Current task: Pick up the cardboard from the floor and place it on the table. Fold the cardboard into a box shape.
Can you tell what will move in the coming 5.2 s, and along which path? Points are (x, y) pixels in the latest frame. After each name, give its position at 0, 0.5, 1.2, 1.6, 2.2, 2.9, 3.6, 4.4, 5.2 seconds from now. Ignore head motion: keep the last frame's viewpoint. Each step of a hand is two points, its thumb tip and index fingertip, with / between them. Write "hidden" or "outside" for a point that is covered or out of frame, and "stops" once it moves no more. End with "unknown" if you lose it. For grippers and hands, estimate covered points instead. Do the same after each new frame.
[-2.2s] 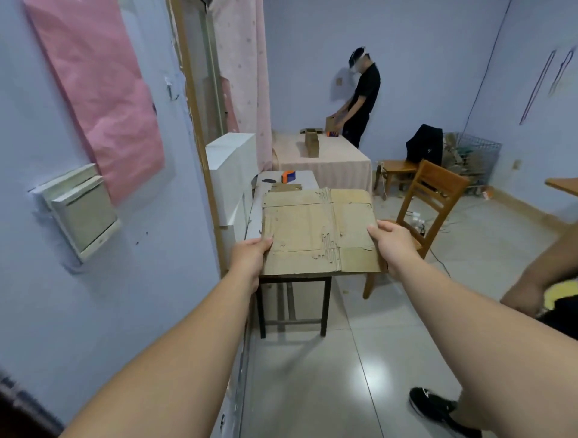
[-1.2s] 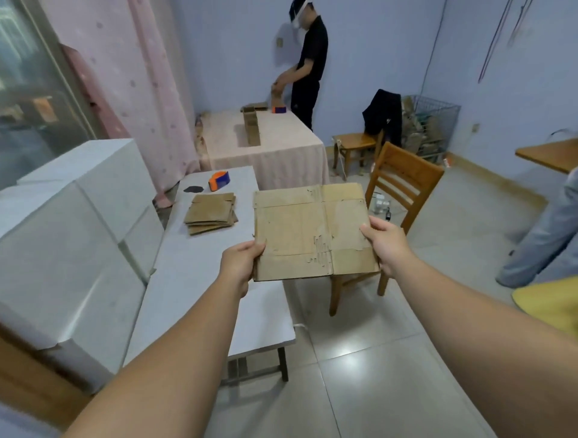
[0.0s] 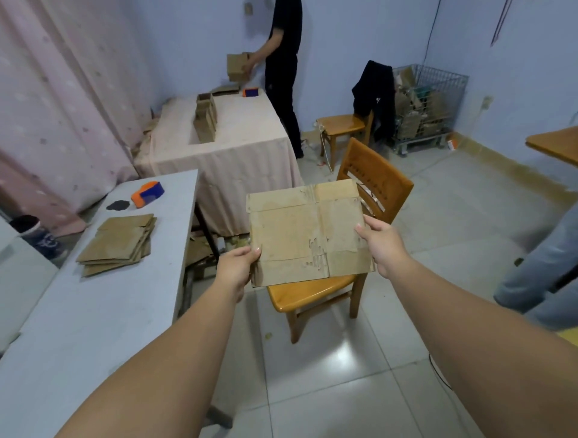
small brown cardboard box: (309, 233) (298, 195) (263, 173) (233, 174) (141, 216) (87, 247) (90, 236) (102, 246) (129, 215)
left hand: (260, 248)/(259, 246) (260, 207)/(261, 205) (236, 185)/(237, 186) (212, 186)/(211, 190) (123, 241)/(125, 239) (61, 272)/(71, 276) (73, 251)/(82, 251) (90, 263)/(89, 265) (128, 231)/(117, 237)
right hand: (358, 225)/(359, 214) (334, 189)/(336, 184) (290, 164)/(290, 162) (257, 164)/(255, 163) (165, 197)/(160, 198) (111, 221)/(105, 224) (104, 218)/(102, 222) (110, 226)/(108, 231) (140, 199)/(130, 201)

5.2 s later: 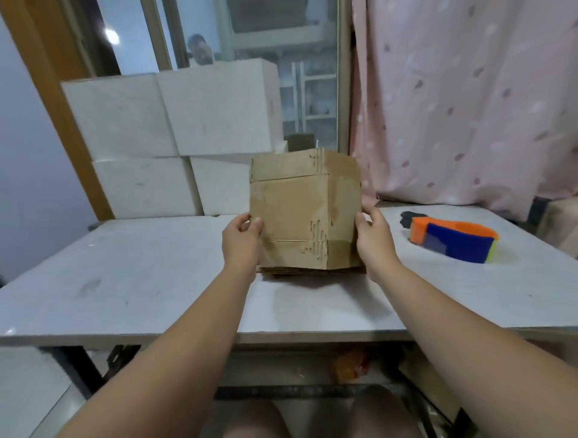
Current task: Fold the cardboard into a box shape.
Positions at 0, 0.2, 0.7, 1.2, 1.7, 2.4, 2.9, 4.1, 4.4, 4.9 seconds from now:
small brown cardboard box: (306, 210) (304, 221) (322, 251) (314, 236) (303, 220) (299, 244) (302, 251) (299, 226) (292, 223) (299, 243)
left hand: (257, 218)/(253, 213) (254, 225)/(256, 225) (293, 246)/(277, 223) (292, 234)/(279, 230) (290, 226)/(269, 207) (269, 216)/(273, 211) (277, 223)/(258, 199) (257, 224)/(283, 244) (261, 234)/(276, 244) (267, 254)/(267, 244)
right hand: (360, 211)/(355, 202) (360, 220)/(348, 208) (369, 225)/(337, 239) (359, 222)/(334, 234) (349, 193)/(334, 192) (320, 232)/(328, 200) (328, 216)/(331, 204) (291, 262)/(283, 254) (295, 260)/(305, 254) (305, 245)/(321, 211)

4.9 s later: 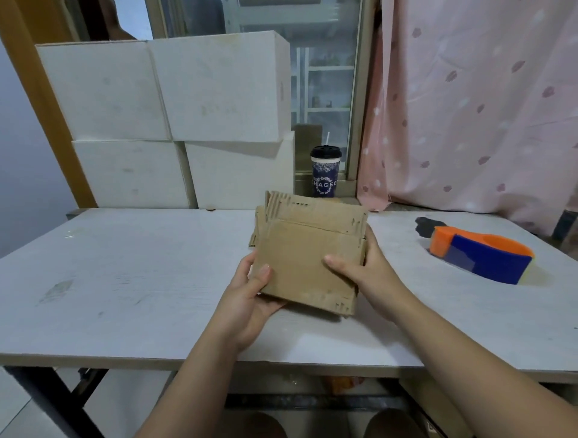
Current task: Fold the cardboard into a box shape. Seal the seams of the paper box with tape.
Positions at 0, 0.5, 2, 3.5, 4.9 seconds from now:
small brown cardboard box: (312, 254) (309, 270) (326, 274) (344, 270) (339, 269)
blue and orange tape dispenser: (481, 255) (481, 255) (481, 255) (396, 188) (351, 207)
left hand: (273, 265)/(272, 250) (282, 242)/(274, 216) (352, 259)/(332, 249) (366, 236)/(337, 202) (321, 195)/(315, 184)
right hand: (321, 259)/(339, 216) (329, 288)/(330, 245) (370, 227)/(361, 227) (388, 158)/(386, 173) (346, 188)/(337, 180)

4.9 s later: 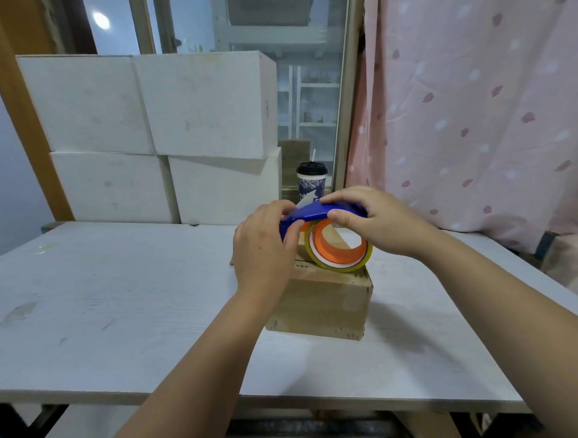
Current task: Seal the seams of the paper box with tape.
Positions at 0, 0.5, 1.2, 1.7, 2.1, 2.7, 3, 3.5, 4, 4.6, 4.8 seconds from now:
blue and orange tape dispenser: (327, 231) (324, 232) (336, 229) (341, 229) (338, 228) (342, 222) (343, 220) (341, 222) (347, 222) stops
left hand: (300, 216)/(294, 204) (236, 199)/(223, 197) (239, 243)/(240, 245) (252, 255)/(254, 257) (256, 260)/(258, 260) (262, 258)/(259, 259) (268, 267)/(266, 266) (264, 265)/(268, 270) (257, 261)/(262, 264) (269, 264)/(269, 272) (270, 269)/(276, 270)
right hand: (324, 210)/(316, 200) (332, 226)/(318, 197) (345, 208)/(342, 207) (353, 204)/(334, 194) (352, 210)/(337, 191) (346, 214)/(350, 188) (349, 213)/(353, 189) (351, 210)/(352, 192) (359, 208)/(357, 192) (367, 210)/(364, 192) (364, 209)/(361, 190)

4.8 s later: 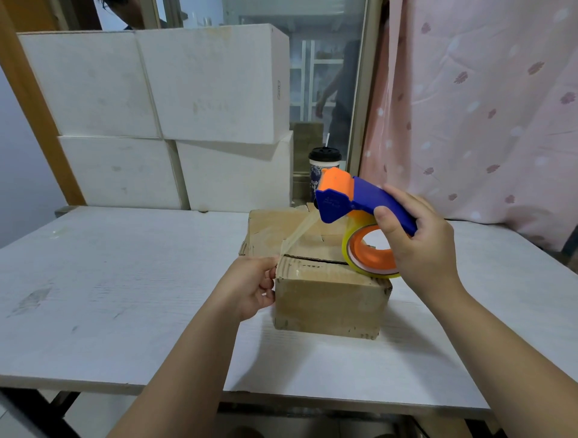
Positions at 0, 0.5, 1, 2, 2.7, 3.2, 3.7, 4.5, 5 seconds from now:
small brown cardboard box: (331, 291) (331, 290) (331, 289) (331, 286) (329, 289) (329, 289) (320, 287) (232, 292) (227, 289)
blue and orange tape dispenser: (366, 219) (364, 219) (365, 224) (403, 242) (405, 257) (412, 263) (425, 260) (325, 257) (320, 258)
left hand: (281, 263)/(286, 264) (330, 268)/(286, 230) (349, 279)/(294, 215) (349, 285)/(304, 226) (367, 294)/(335, 231) (363, 297)/(339, 237) (346, 301)/(339, 244) (241, 301)/(245, 251) (284, 285)/(278, 241)
right hand: (385, 206)/(381, 183) (377, 203)/(379, 184) (366, 212)/(351, 187) (402, 242)/(389, 218) (403, 258)/(391, 229) (415, 263)/(403, 244) (435, 274)/(418, 239) (339, 290)/(334, 250) (331, 290)/(323, 245)

